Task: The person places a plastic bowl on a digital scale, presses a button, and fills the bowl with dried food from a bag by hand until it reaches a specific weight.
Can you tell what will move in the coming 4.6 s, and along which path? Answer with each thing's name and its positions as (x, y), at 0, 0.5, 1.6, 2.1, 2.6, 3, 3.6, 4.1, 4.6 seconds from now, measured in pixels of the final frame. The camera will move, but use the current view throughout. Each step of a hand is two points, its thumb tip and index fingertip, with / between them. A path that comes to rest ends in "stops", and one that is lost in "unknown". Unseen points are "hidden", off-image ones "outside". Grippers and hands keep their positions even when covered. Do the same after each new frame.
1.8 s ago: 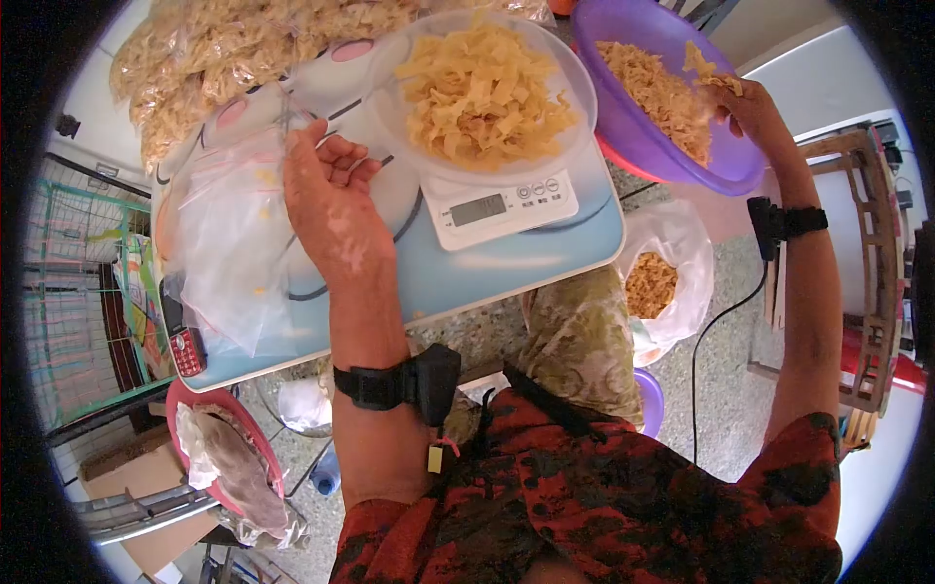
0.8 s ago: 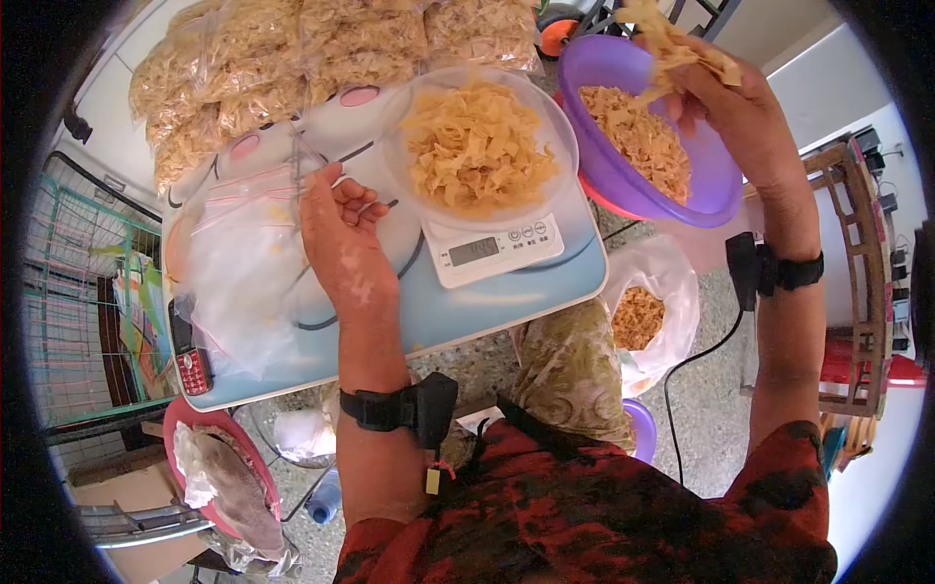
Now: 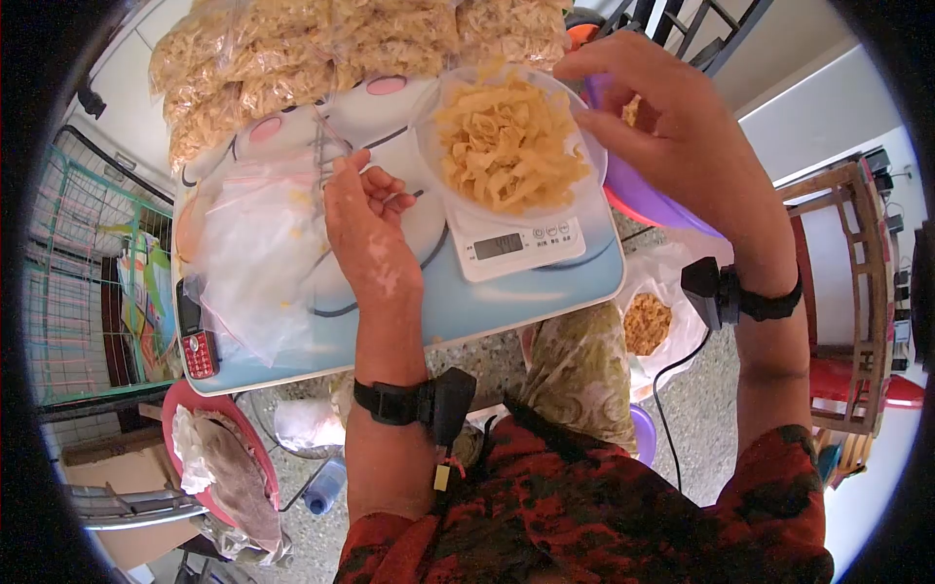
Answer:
handful of dried yellow strips: hidden hidden hidden hidden hidden (687, 172) (621, 71) hidden hidden
right hand: (595, 114)/(567, 72) (633, 192)/(631, 180) (611, 212)/(612, 203) (705, 159)/(705, 151) (672, 198)/(654, 175) (694, 167)/(688, 164) (653, 82)/(625, 56) (581, 105)/(554, 60) (626, 233)/(620, 225)

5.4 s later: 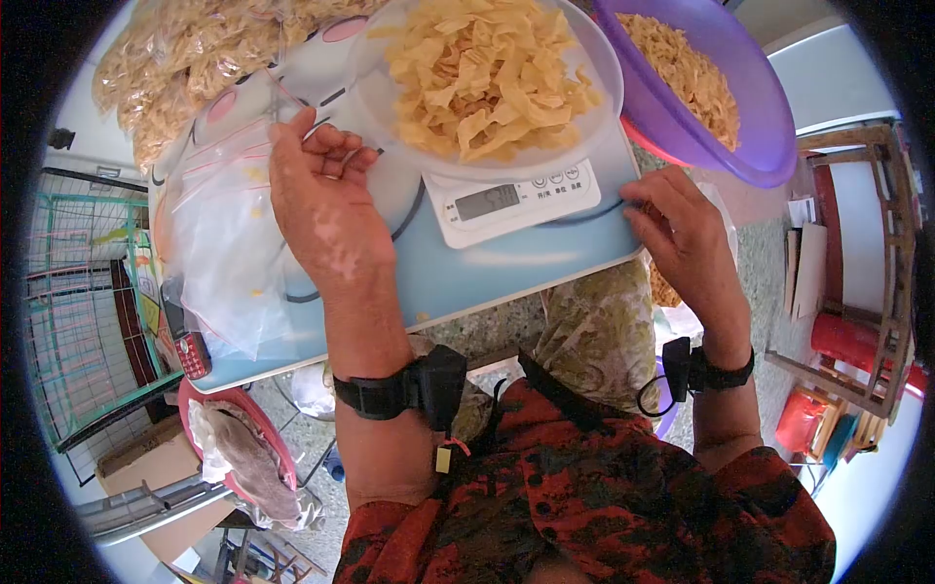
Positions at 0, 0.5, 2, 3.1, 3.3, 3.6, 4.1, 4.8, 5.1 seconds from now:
right hand: (638, 217)/(636, 195) (694, 144)/(692, 114) outside (712, 81)/(707, 66) (657, 60)/(647, 39) (564, 35)/outside outside unknown

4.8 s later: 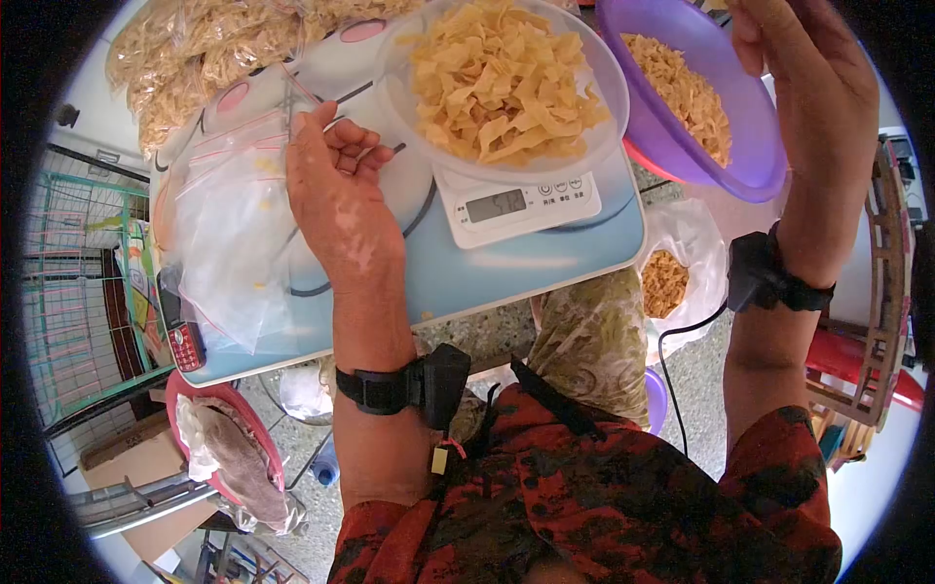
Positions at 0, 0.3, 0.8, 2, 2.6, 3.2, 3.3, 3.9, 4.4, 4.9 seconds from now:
pinch of dried yellow strips: hidden hidden hidden (576, 9) (658, 13) (766, 17) (767, 20) hidden hidden hidden
left hand: (300, 123)/(334, 110) (299, 121)/(333, 110) (300, 122)/(334, 108) (300, 124)/(333, 107) (302, 123)/(334, 111) (302, 120)/(335, 109) (302, 120)/(335, 109) (302, 126)/(337, 112) (300, 120)/(336, 111) (323, 121)/(350, 113)
right hand: outside (791, 51)/(783, 32) (755, 112)/(758, 95) (594, 4)/outside outside (805, 27)/(785, 0) (805, 32)/(784, 3) (750, 129)/(756, 107) (647, 179)/(641, 177) (627, 190)/(628, 157)

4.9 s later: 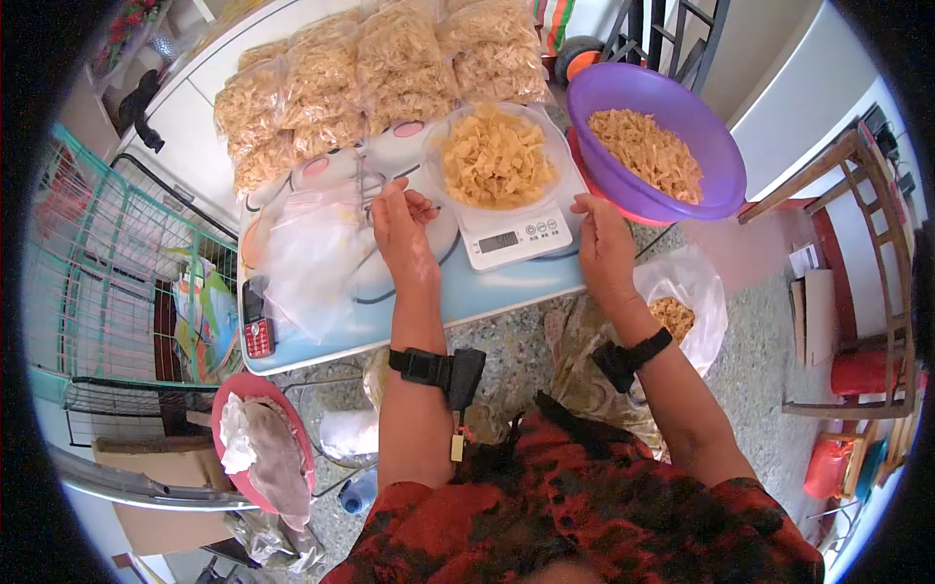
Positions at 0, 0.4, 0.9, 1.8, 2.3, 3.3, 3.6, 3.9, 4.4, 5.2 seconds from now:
clear plastic zip bag: (311, 260) (311, 260) (311, 260) (311, 260) (311, 260) (311, 260) (311, 260) (307, 239) (318, 228) (310, 237)
left hand: (391, 184)/(406, 182) (428, 204)/(433, 197) (442, 228)/(439, 220) (443, 228)/(442, 222) (443, 231)/(439, 223) (433, 239)/(426, 230) (340, 266)/(312, 259) (366, 268)/(330, 256) (344, 267)/(337, 262) (350, 266)/(340, 266)

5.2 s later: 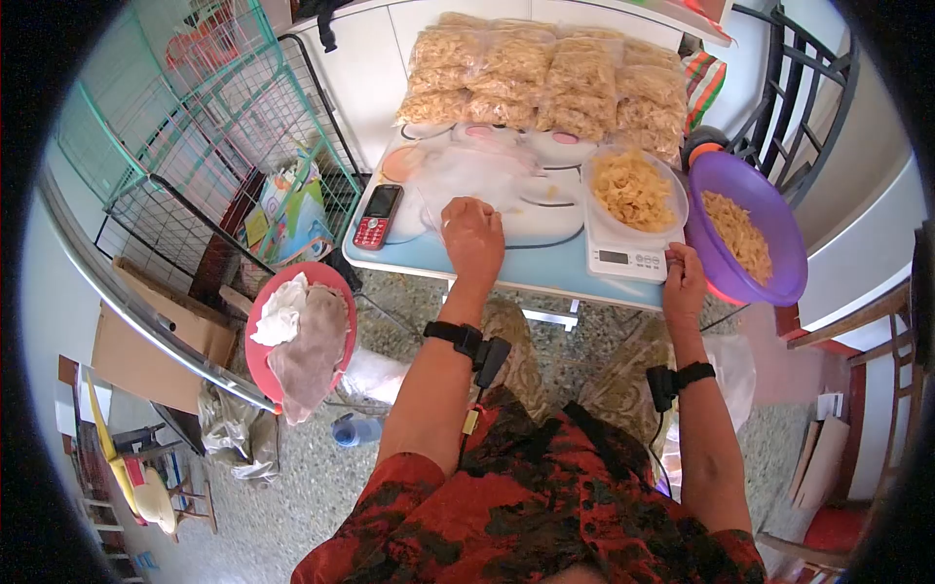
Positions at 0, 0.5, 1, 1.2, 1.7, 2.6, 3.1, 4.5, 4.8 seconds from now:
clear plastic zip bag: (467, 175) (471, 175) (473, 176) (473, 175) (470, 176) (462, 191) (440, 171) (585, 323) (601, 362)
left hand: (492, 212)/(484, 207) (496, 208)/(484, 207) (466, 201)/(466, 205) (460, 200)/(464, 203) (497, 213)/(479, 197) (429, 209)/(422, 216) (391, 206)/(399, 211) (562, 322)/(552, 321) (605, 356)/(597, 340)
right hand: (677, 260)/(674, 248) (677, 261)/(674, 249) (678, 260)/(674, 249) (679, 261)/(675, 249) (678, 261)/(674, 248) (679, 264)/(674, 251) (679, 265)/(674, 250) (670, 361)/(692, 322) (629, 370)/(628, 355)

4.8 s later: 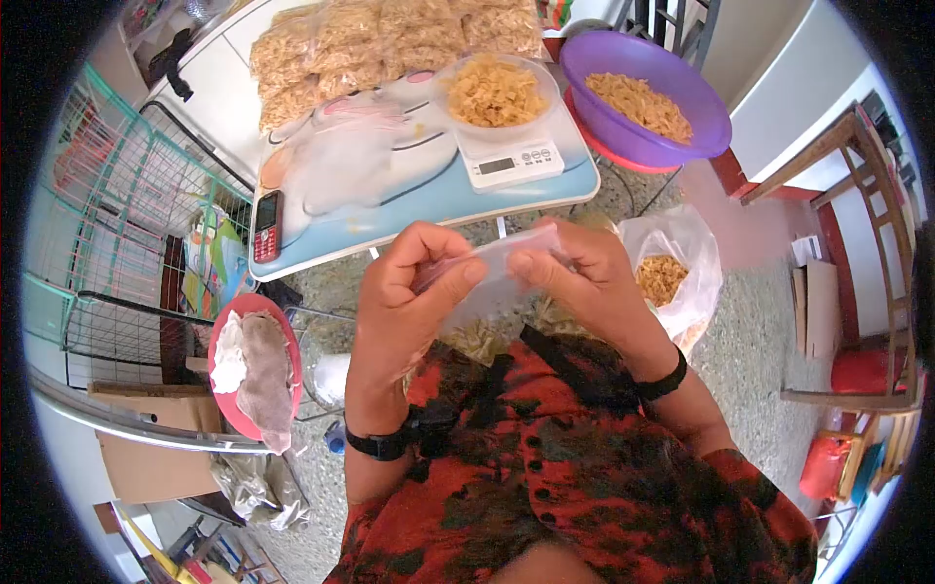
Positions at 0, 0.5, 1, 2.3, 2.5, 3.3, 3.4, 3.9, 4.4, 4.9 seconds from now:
clear plastic zip bag: (494, 274) (508, 293) (509, 283) (508, 282) (510, 274) (506, 270) (505, 271) (511, 260) (475, 308) (485, 281)
left hand: (478, 265)/(465, 253) (459, 263)/(486, 256) (485, 262)/(471, 277) (502, 274)/(499, 270) (496, 274)/(490, 271) (491, 259)/(492, 264) (482, 252)/(486, 258) (492, 260)/(481, 245) (476, 273)/(470, 252) (463, 267)/(456, 250)
right hand: (514, 271)/(515, 256) (538, 255)/(529, 249) (536, 268)/(532, 246) (523, 272)/(525, 259) (532, 255)/(539, 224) (517, 267)/(521, 271) (520, 268)/(524, 272) (525, 278)/(536, 284) (495, 333)/(503, 320) (520, 285)/(523, 275)

